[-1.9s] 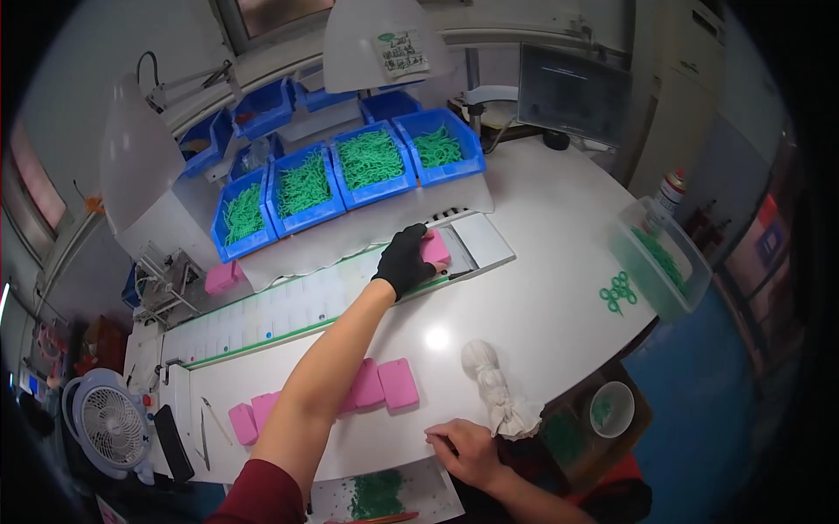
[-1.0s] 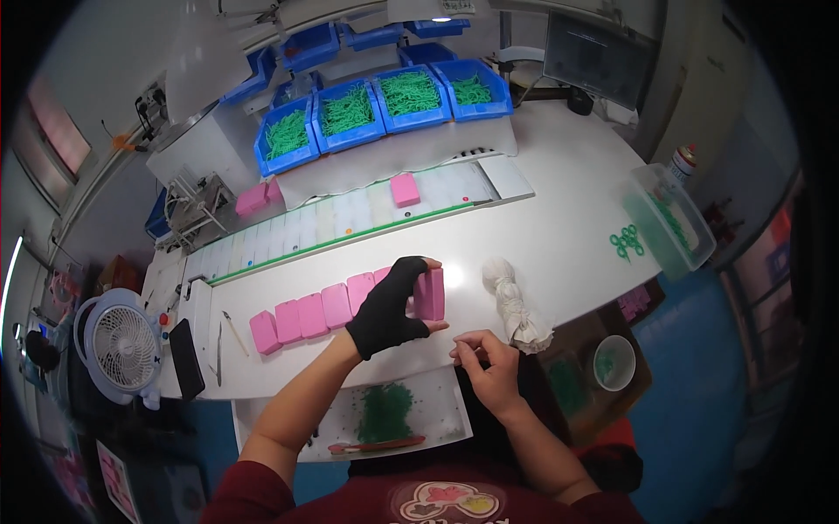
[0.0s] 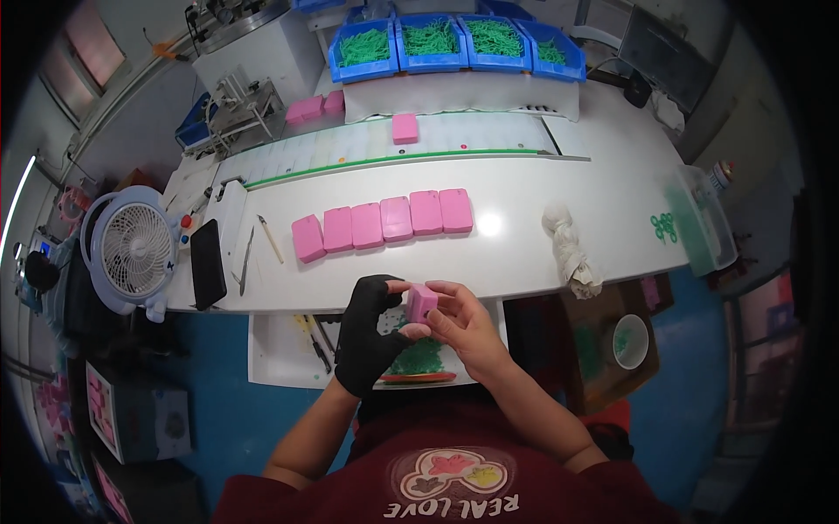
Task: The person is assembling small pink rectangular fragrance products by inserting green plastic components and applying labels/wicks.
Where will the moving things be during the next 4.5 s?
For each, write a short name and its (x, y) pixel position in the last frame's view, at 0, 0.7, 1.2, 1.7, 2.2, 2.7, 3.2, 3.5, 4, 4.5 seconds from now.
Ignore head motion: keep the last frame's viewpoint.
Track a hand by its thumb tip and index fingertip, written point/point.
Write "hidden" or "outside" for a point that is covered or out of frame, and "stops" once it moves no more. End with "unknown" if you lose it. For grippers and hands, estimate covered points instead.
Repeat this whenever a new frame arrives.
pink rectangular mold: (421, 305) (442, 295) (448, 297) (421, 317) (406, 320) (410, 336) (403, 332) (383, 318) (379, 308) (374, 297)
small green looped component: hidden hidden hidden hidden (416, 314) (413, 320) (410, 327) (405, 326) (398, 308) (393, 292)
left hand: (426, 331)/(403, 283) (432, 307)/(422, 285) (428, 306)/(418, 281) (429, 342)/(411, 297) (423, 340)/(395, 300) (410, 349)/(402, 315) (421, 355)/(393, 319) (336, 317)/(404, 303) (363, 318)/(396, 292) (361, 308)/(389, 273)
right hand: (428, 310)/(423, 291) (440, 305)/(436, 290) (455, 299)/(461, 270) (433, 298)/(417, 296) (428, 317)/(427, 320) (422, 327)/(426, 336) (418, 316)/(417, 324) (424, 320)/(414, 318) (419, 305)/(417, 307) (414, 299)/(422, 289)

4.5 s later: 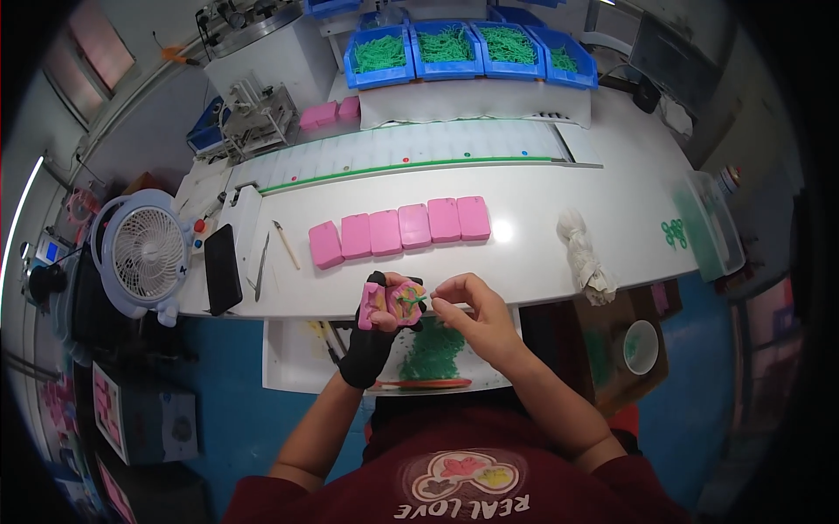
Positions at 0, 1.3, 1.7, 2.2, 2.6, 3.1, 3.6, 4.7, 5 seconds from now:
pink rectangular mold: (392, 305) (397, 298) (389, 293) (407, 288) (404, 280) stops
small green looped component: (410, 300) (416, 292) (440, 274) (447, 292) (434, 318) stops
left hand: (381, 317)/(405, 281) (395, 308)/(403, 273) (409, 298)/(379, 275) (438, 309)/(390, 265) (431, 328)/(431, 312) (430, 326)/(430, 313) (429, 328)/(428, 313) (432, 327)/(423, 303) (428, 333)/(424, 315)
right hand: (431, 307)/(439, 297) (425, 299)/(436, 303) (458, 270)/(454, 285) (465, 292)/(461, 298) (448, 323)/(452, 318) (447, 321)/(448, 318) (451, 318)/(443, 322) (450, 319)/(447, 318) (446, 323)/(445, 317)

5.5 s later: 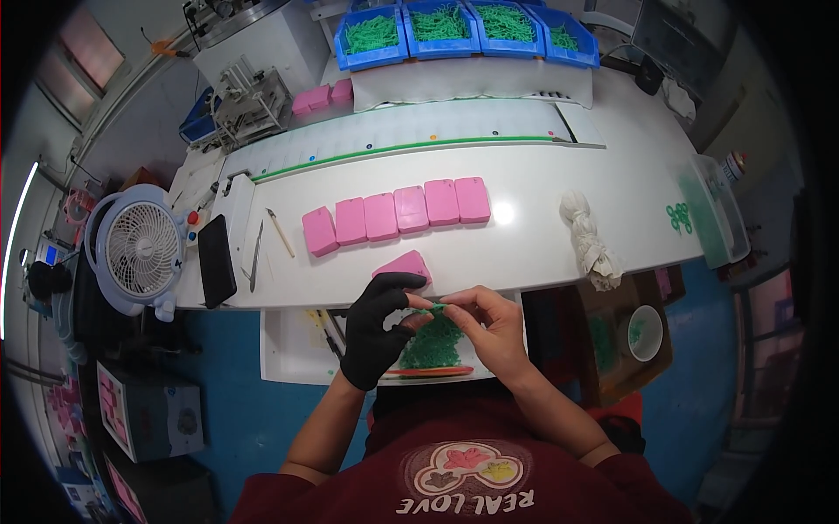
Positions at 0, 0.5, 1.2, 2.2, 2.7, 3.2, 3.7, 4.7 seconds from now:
small green looped component: (435, 309) (437, 309) (437, 307) (436, 310) (433, 311) (424, 333) (422, 340) (421, 342)
left hand: (428, 321)/(426, 304) (425, 321)/(426, 304) (421, 322)/(423, 305) (429, 325)/(425, 306) (431, 328)/(419, 302) (421, 347)/(412, 332) (417, 353)/(409, 339) (416, 357)/(409, 342)
right hand: (447, 309)/(444, 303) (451, 313)/(453, 305) (451, 310)/(450, 305) (448, 311)/(447, 306) (449, 311)/(448, 306) (437, 334)/(436, 329) (437, 340)/(436, 337) (434, 342)/(432, 339)

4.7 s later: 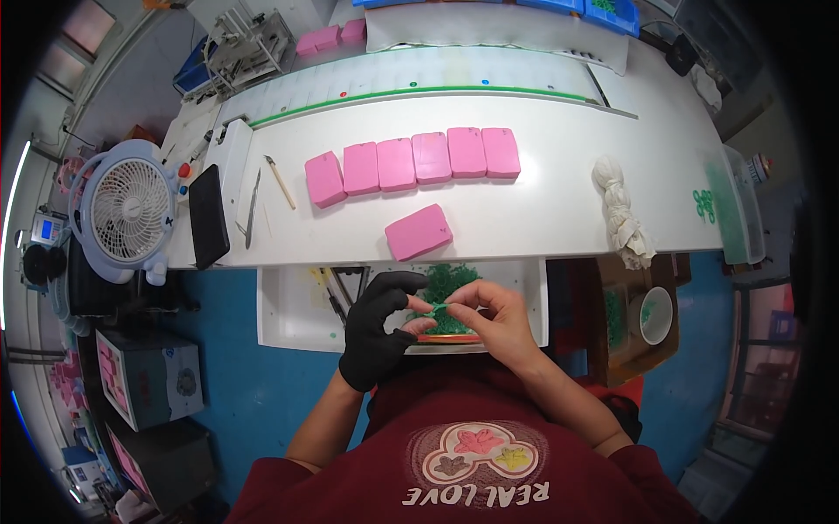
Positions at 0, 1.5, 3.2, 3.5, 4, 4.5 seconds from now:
pink rectangular mold: (418, 232) (439, 228) (441, 246) (442, 247) (436, 248) (452, 243)
left hand: (431, 325)/(425, 308) (431, 253)/(420, 207) (429, 237)/(426, 227) (427, 241)/(424, 224) (429, 232)/(436, 223) (443, 240)/(430, 198)
right hand: (451, 308)/(449, 305) (667, 251)/(655, 240) (465, 235)/(458, 229) (460, 242)/(457, 227) (462, 233)/(455, 236) (459, 223)/(454, 224)

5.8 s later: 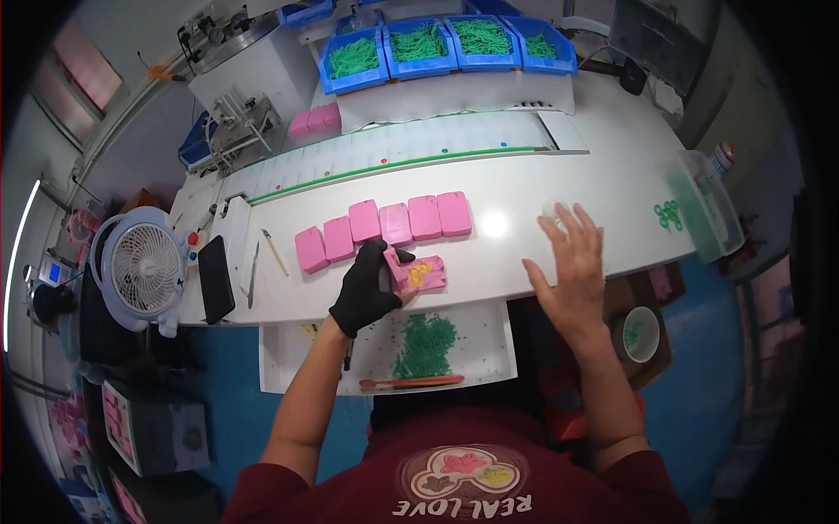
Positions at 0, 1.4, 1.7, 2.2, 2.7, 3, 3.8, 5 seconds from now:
pink rectangular mold: (416, 272) (382, 265) (403, 302) (406, 300) (417, 315) (419, 314) (420, 315) (433, 224)
left hand: (412, 291)/(397, 259) (395, 286)/(367, 266) (413, 323)/(387, 298) (413, 312)/(393, 288) (421, 317)/(408, 297) (418, 314)/(406, 297) (428, 330)/(407, 288) (431, 258)/(430, 197)
right hand: (537, 262)/(545, 219) (453, 321)/(459, 283) (428, 291)/(432, 295) (421, 301)/(418, 300) (426, 290)/(425, 299) (429, 291)/(430, 298) (429, 323)/(434, 307) (481, 261)/(474, 252)

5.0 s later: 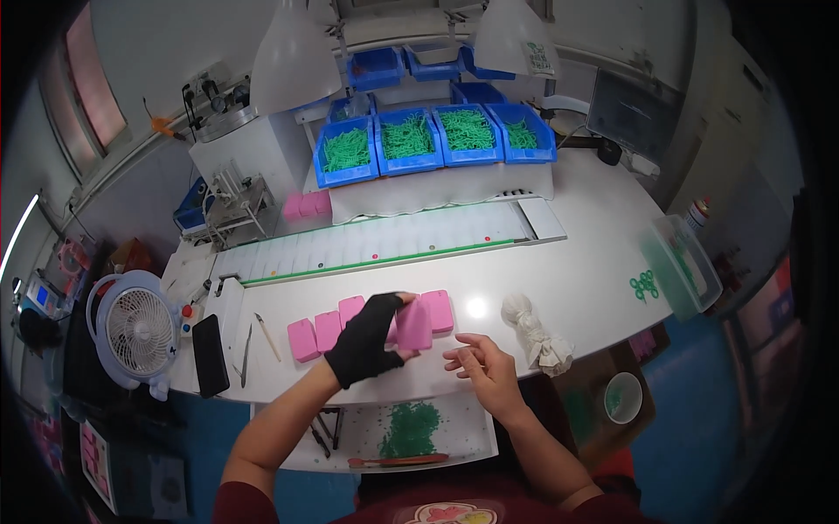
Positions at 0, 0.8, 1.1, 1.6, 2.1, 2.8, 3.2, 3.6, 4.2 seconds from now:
pink rectangular mold: (414, 325) (366, 235) (366, 235) (366, 235) (366, 235) (366, 235) (366, 235) (366, 235) hidden
pink rectangular mold: (439, 310) (439, 310) (449, 325) (410, 399) (424, 387) (433, 392) (419, 403) (413, 405) (412, 410)
left hand: (413, 353)/(411, 299) (434, 318)/(421, 269) (457, 358)/(452, 302) (415, 424)/(413, 377) (420, 401)/(406, 379) (415, 394)/(409, 371) (429, 423)/(412, 383) (426, 425)/(410, 384) (421, 424)/(406, 393)
right hand: (458, 356)/(453, 347) (476, 359)/(474, 355) (490, 363)/(482, 363) (419, 387)/(400, 388) (429, 389)/(421, 377) (442, 390)/(441, 370) (433, 392)/(416, 388) (432, 403)/(429, 403) (429, 406)/(431, 408)

